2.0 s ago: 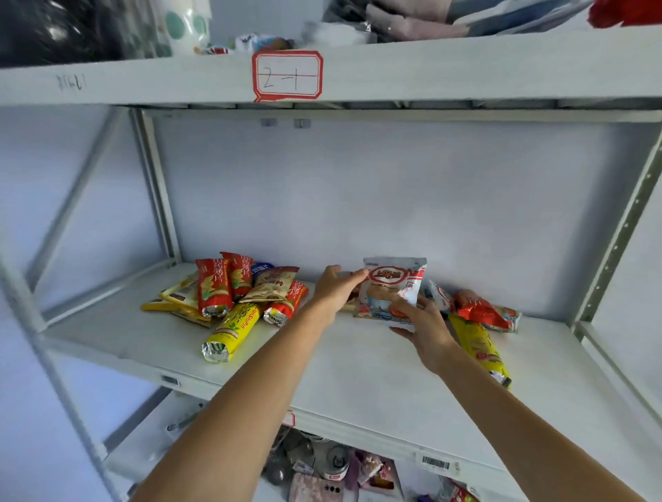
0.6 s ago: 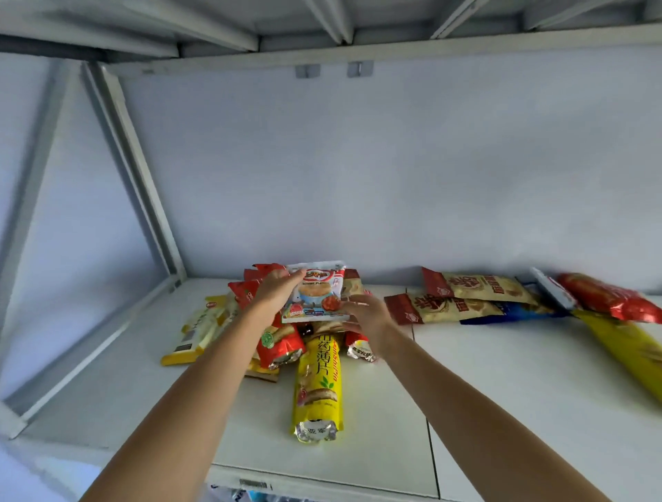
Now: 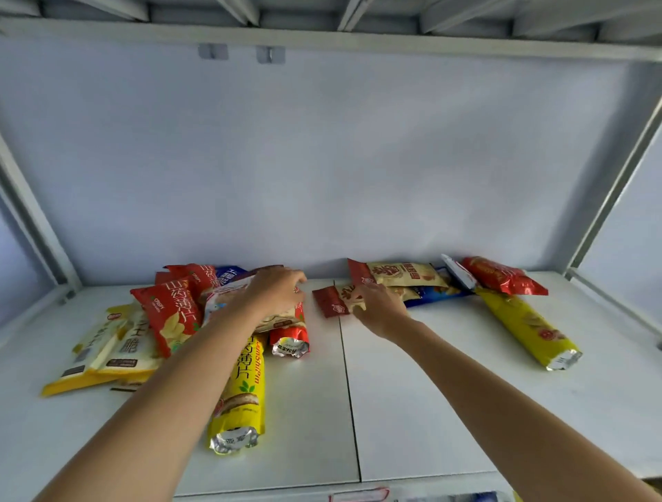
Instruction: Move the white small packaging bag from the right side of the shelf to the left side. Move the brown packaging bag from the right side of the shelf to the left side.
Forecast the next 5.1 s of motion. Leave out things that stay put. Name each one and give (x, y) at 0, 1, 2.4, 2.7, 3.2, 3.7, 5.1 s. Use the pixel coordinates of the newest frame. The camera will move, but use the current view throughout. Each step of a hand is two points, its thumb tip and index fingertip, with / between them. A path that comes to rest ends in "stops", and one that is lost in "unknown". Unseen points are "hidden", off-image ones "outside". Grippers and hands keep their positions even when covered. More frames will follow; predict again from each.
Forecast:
brown and tan chip bag: (398, 273) (376, 273) (355, 268) (352, 254) (332, 261) (216, 319) (205, 294)
left hand: (306, 288)/(306, 276) (376, 308)/(373, 311) (369, 240)/(364, 255) (376, 252)/(372, 271) (300, 269)/(289, 272) (187, 308)/(180, 325) (341, 300)/(334, 297)
right hand: (355, 304)/(354, 291) (421, 291)/(411, 273) (403, 300)/(409, 270) (367, 348)/(407, 290) (360, 337)/(367, 313) (238, 368)/(240, 361) (391, 315)/(391, 299)

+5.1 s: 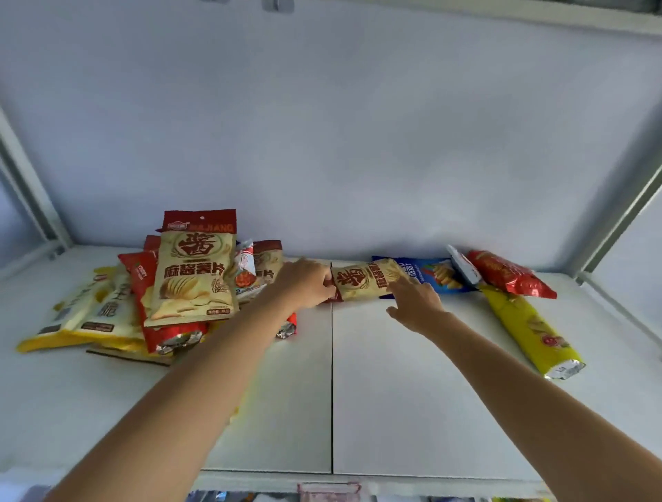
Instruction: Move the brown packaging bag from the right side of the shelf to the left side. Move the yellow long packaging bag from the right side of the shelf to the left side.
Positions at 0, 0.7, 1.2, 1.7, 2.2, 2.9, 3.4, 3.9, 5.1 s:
brown and tan chip bag: (366, 279) (353, 276) (374, 265) (389, 280) (362, 314) (413, 319) (223, 309) (166, 245) (208, 238)
left hand: (333, 284)/(327, 280) (334, 287)/(323, 289) (346, 288)/(340, 290) (385, 254)/(375, 264) (359, 285)/(354, 296) (358, 364)/(331, 340) (164, 289)/(166, 295) (120, 218)/(117, 230) (435, 273)/(425, 262)
right hand: (386, 304)/(388, 288) (379, 292)/(376, 269) (419, 265)/(414, 265) (425, 309)/(416, 315) (380, 425)/(397, 380) (426, 457)/(430, 416) (225, 383)/(223, 366) (171, 257)/(182, 261) (498, 296)/(491, 272)

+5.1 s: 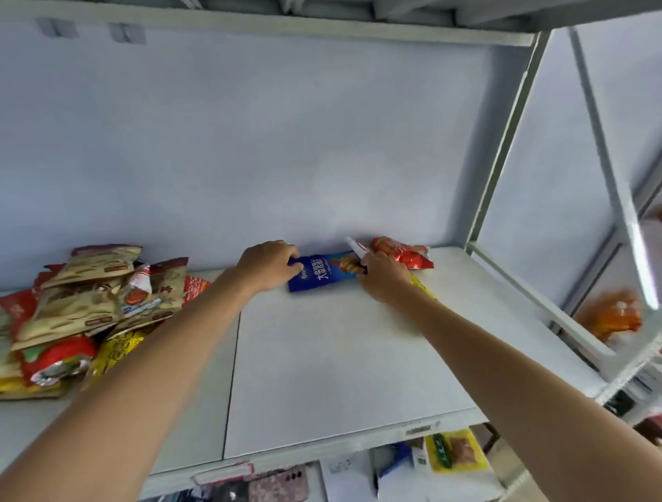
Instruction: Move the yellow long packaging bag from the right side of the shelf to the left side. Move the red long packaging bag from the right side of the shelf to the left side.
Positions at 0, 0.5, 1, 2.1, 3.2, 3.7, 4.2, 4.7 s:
long yellow snack bag: (422, 287) (410, 291) (379, 275) (411, 276) (202, 363) (219, 355) stops
left hand: (302, 261)/(299, 253) (352, 282)/(346, 281) (335, 257)/(324, 276) (402, 212)/(390, 240) (197, 320)/(187, 329) (242, 277)/(240, 267) (346, 261)/(339, 263) (362, 279)/(350, 272)
right hand: (364, 272)/(362, 253) (418, 320)/(424, 292) (414, 302)/(408, 285) (397, 320)/(412, 292) (194, 377)/(216, 377) (319, 305)/(328, 293) (417, 281)/(411, 252) (409, 275)/(400, 249)

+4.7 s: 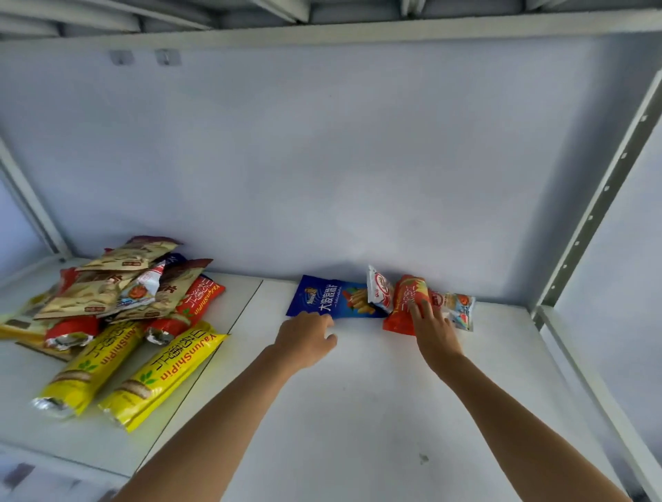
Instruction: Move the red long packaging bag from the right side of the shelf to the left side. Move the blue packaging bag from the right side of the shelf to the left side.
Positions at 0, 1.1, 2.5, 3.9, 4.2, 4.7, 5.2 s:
long red snack bag: (408, 303) (356, 262) (249, 300) (237, 296) stops
blue chip bag: (335, 298) (335, 298) (335, 298) (335, 298) (334, 297) (330, 274) (298, 295)
left hand: (335, 330)/(331, 315) (369, 243)/(344, 242) (231, 254)/(235, 269) (235, 268)/(238, 262) (253, 282)/(258, 277) (264, 256)/(263, 254) (259, 269)/(268, 270)
right hand: (418, 334)/(415, 298) (376, 291)/(387, 268) (244, 324)/(264, 317) (329, 323)/(331, 299) (341, 327)/(343, 314) (356, 269)/(350, 275) (334, 283)/(332, 286)

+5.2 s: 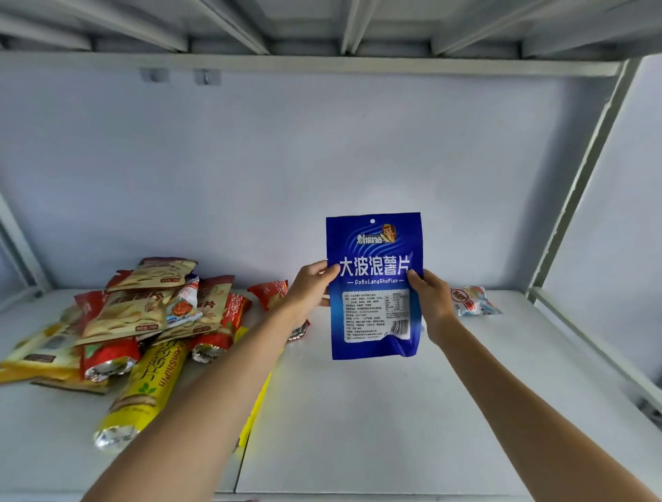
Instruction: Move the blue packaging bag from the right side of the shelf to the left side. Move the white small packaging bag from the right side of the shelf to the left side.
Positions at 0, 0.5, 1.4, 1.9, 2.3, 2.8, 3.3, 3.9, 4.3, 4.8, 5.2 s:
blue chip bag: (374, 286) (354, 281) (310, 362) (298, 377) (315, 389) stops
small white snack bag: (412, 300) (412, 300) (412, 300) (412, 300) (412, 300) (408, 308) (387, 299) (384, 295) (364, 285) (285, 310) (286, 339)
left hand: (339, 264)/(344, 266) (348, 283)/(343, 288) (279, 349)/(275, 339) (268, 325)/(266, 309) (333, 309)/(328, 299) (338, 311)/(331, 309) (365, 291)/(347, 289) (375, 270)/(372, 274) (361, 263)/(355, 262) (277, 282)/(264, 285) (286, 276)/(280, 283)
right hand: (409, 271)/(403, 275) (336, 354)/(371, 317) (326, 378)/(339, 377) (337, 390)/(335, 377) (431, 332)/(419, 322) (423, 317)/(405, 293) (404, 298)/(396, 290) (408, 307)/(408, 285) (362, 298)/(367, 286) (303, 314)/(306, 310) (330, 319)/(331, 311)

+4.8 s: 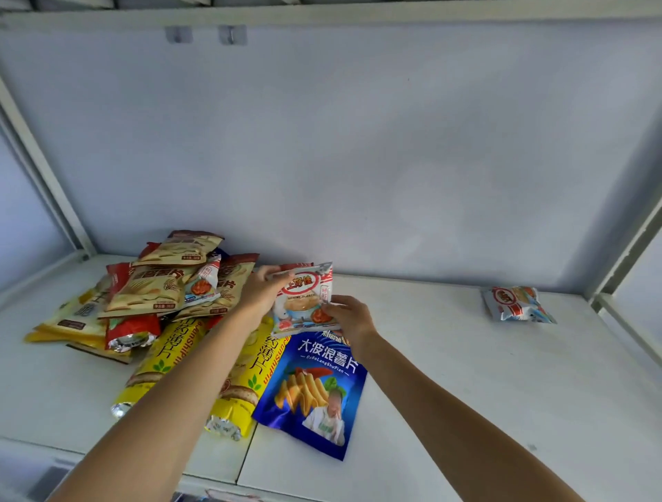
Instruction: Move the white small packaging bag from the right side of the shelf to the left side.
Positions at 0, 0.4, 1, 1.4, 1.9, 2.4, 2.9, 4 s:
small white snack bag: (304, 299) (304, 329) stops
small white snack bag: (517, 304) (517, 304) (512, 304) (496, 307) (499, 308) (479, 316) (400, 294) (243, 324)
left hand: (296, 270)/(284, 271) (306, 264)/(301, 270) (404, 282)/(403, 284) (411, 292)/(410, 293) (474, 271)/(478, 277) (448, 289)/(451, 293) (387, 271)/(386, 275) (225, 309)/(230, 301)
right hand: (321, 307)/(326, 301) (351, 314)/(354, 304) (520, 315)/(506, 293) (505, 314)/(502, 299) (521, 310)/(494, 298) (530, 320)/(522, 301) (394, 310)/(416, 289) (296, 329)/(301, 320)

